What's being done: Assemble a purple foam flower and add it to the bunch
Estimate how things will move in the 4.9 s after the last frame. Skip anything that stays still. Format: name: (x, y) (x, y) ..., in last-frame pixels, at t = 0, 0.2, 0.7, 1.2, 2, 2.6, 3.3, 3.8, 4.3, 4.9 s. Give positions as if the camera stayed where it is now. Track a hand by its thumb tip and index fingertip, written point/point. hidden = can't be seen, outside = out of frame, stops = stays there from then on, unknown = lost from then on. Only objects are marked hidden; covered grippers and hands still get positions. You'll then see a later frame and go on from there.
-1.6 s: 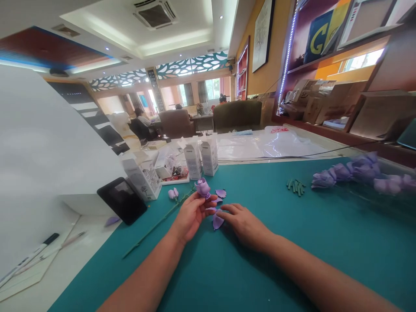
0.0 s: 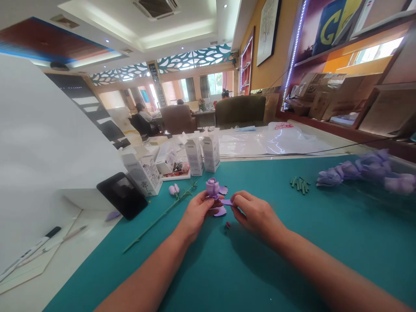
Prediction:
purple foam petal: (226, 202) (226, 203) (226, 203) (225, 205) (217, 200) (220, 211) (215, 213) (211, 212) (212, 214) (215, 216)
purple foam petal: (220, 211) (220, 211) (220, 211) (220, 211) (220, 211) (231, 213) (232, 202) (227, 201) (226, 205) (226, 205)
right hand: (235, 204)/(233, 211) (234, 204)/(234, 213) (234, 205)/(235, 216) (232, 207)/(233, 219) (231, 220)/(219, 213) (240, 212)/(238, 218) (238, 205)/(237, 208) (233, 203)/(231, 208) (230, 207)/(228, 212) (230, 207)/(228, 214)

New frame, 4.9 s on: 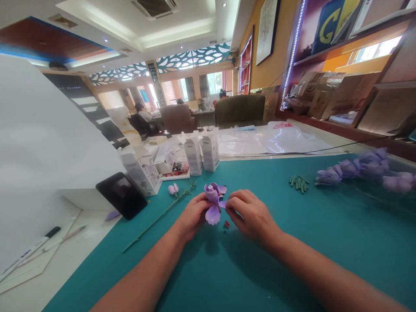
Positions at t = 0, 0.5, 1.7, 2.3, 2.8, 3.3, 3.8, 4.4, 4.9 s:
purple foam flower head: (212, 193) (217, 196) (221, 194) (219, 190) (216, 189) (201, 182) (203, 183) (211, 184) (211, 185)
purple foam petal: (213, 215) (217, 218) (218, 213) (211, 205) (202, 200) (187, 189) (188, 189) (195, 190) (197, 195)
purple foam petal: (223, 205) (224, 207) (224, 203) (222, 200) (222, 192) hidden hidden hidden hidden
purple foam petal: (223, 189) (223, 189) (223, 189) (223, 189) (223, 189) (223, 189) (218, 189) (228, 196) (220, 206)
left hand: (216, 202)/(220, 196) (220, 203)/(223, 200) (218, 201)/(222, 192) (218, 202)/(212, 190) (216, 199)/(207, 195) (202, 191)/(200, 186) (203, 193)/(202, 190) (211, 197)/(209, 189) (214, 198)/(213, 190)
right hand: (228, 206)/(227, 213) (228, 206)/(228, 215) (229, 204)/(227, 208) (230, 204)/(226, 204) (231, 204)/(222, 198) (235, 204)/(227, 199) (225, 193)/(221, 193) (237, 196)/(236, 200) (231, 204)/(232, 212)

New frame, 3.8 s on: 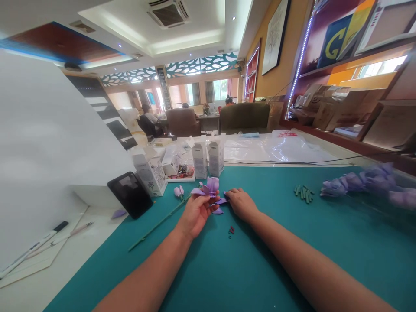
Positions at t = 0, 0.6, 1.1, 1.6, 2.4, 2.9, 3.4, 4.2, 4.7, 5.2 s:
purple foam flower head: (212, 186) (220, 188) (221, 189) (223, 191) (224, 193) (227, 194) (217, 189) (202, 182) (205, 184) (212, 188)
purple foam petal: (197, 192) (205, 193) (206, 198) (208, 201) (210, 204) (211, 206) (202, 199) (189, 190) hidden hidden
purple foam petal: (226, 193) (242, 200) (239, 208) (237, 209) (239, 210) (238, 209) (236, 208) (208, 192) (204, 197) (211, 201)
purple foam petal: (218, 211) (218, 211) (218, 211) (218, 211) (218, 211) (218, 211) (218, 211) (218, 211) (222, 208) (228, 205)
left hand: (211, 196)/(211, 193) (220, 201)/(218, 193) (224, 202)/(222, 194) (227, 204)/(220, 198) (229, 205)/(220, 199) (229, 207)/(220, 200) unknown
right hand: (230, 198)/(226, 198) (245, 201)/(244, 205) (241, 208)/(241, 216) (240, 211)/(242, 225) (242, 211)/(242, 225) (241, 213)/(242, 226) (234, 215)/(236, 220) (228, 215)/(218, 211) (215, 208)/(213, 210) (231, 205)/(234, 210)

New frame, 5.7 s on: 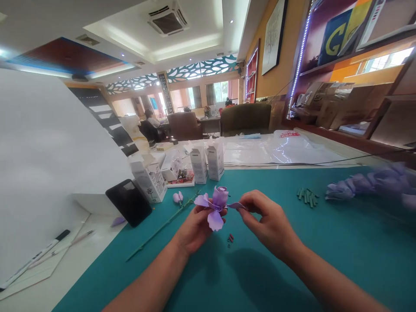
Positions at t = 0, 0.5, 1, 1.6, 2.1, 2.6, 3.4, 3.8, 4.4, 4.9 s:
purple foam flower head: (219, 199) (220, 200) (222, 200) (223, 202) (224, 203) (225, 203) (226, 201) (225, 202) (224, 204) (217, 209)
purple foam petal: (215, 221) (216, 223) (217, 224) (218, 226) (221, 227) (221, 226) (216, 214) (213, 215) (215, 218) hidden
purple foam petal: (236, 205) (231, 211) (231, 213) (230, 214) (230, 215) (230, 215) (229, 211) (225, 212) (224, 214) hidden
left hand: (216, 208)/(213, 202) (217, 210)/(214, 203) (218, 210)/(215, 204) (220, 212)/(217, 205) (220, 213)/(218, 207) (221, 212)/(219, 205) (229, 218)/(215, 205) (229, 219)/(215, 205) (212, 203)/(217, 201) (212, 201)/(220, 204)
right hand: (240, 208)/(239, 211) (239, 213)/(237, 218) (239, 213)/(236, 218) (238, 213)/(235, 219) (237, 215)/(237, 222) (237, 215)/(235, 222) (234, 214)/(231, 216) (232, 217)/(226, 215) (231, 221)/(224, 218) (228, 224)/(221, 220)

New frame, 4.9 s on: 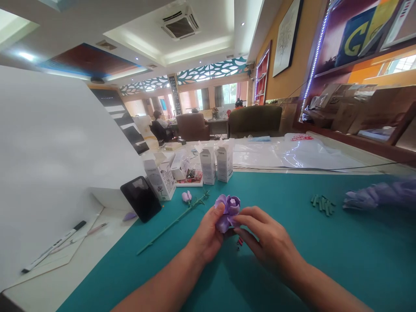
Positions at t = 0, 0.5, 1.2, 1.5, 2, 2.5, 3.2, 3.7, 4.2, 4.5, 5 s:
purple foam flower head: (229, 209) (216, 200) (217, 206) (219, 206) (221, 210) stops
purple foam petal: hidden (230, 208) (232, 218) (244, 210) (243, 205) (239, 208) (239, 209) (237, 210) (236, 212) (235, 211) (238, 207)
left hand: (223, 201)/(231, 204) (208, 190)/(219, 195) (209, 192)/(220, 198) (211, 193)/(222, 199) (215, 195)/(224, 200) (218, 198)/(217, 194) (224, 202)/(213, 190) (223, 201)/(216, 193) (223, 200)/(221, 203) (221, 199)/(222, 199) (217, 199)/(221, 193)
right hand: (241, 225)/(233, 221) (245, 218)/(236, 212) (237, 215)/(240, 221) (245, 210)/(246, 215) (249, 204)/(248, 210) (247, 209)/(245, 212) (246, 210)/(244, 214) (243, 216)/(243, 220) (241, 218)/(241, 222) (242, 217)/(242, 221) (246, 213)/(245, 217)

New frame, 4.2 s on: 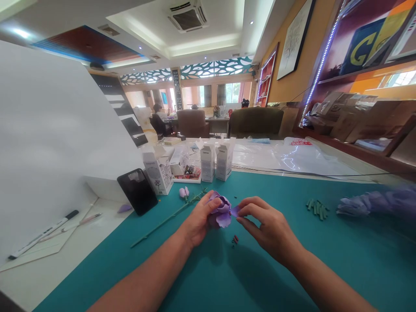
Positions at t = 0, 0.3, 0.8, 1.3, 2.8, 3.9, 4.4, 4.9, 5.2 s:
purple foam flower head: (220, 210) (220, 210) (221, 208) (221, 207) (214, 200) (218, 204) (225, 210) (229, 212) (230, 212)
purple foam petal: (235, 211) (235, 210) (238, 206) (239, 206) (231, 192) (236, 200) (244, 210) (247, 214) (249, 216)
purple foam petal: hidden hidden hidden hidden (223, 205) hidden (258, 196) (252, 202) (251, 206)
left hand: (223, 198)/(220, 201) (221, 197)/(221, 197) (218, 196)/(220, 191) (216, 196)/(219, 188) (211, 190)/(213, 191) (216, 198)/(218, 189) (228, 210)/(221, 190) (231, 211)/(224, 192) (231, 213)/(225, 193)
right hand: (240, 216)/(240, 220) (241, 216)/(241, 220) (245, 212)/(244, 216) (247, 212)/(246, 217) (249, 202)/(245, 201) (235, 206)/(232, 205) (257, 194)/(259, 196) (252, 199)/(253, 205) (251, 202)/(252, 208)

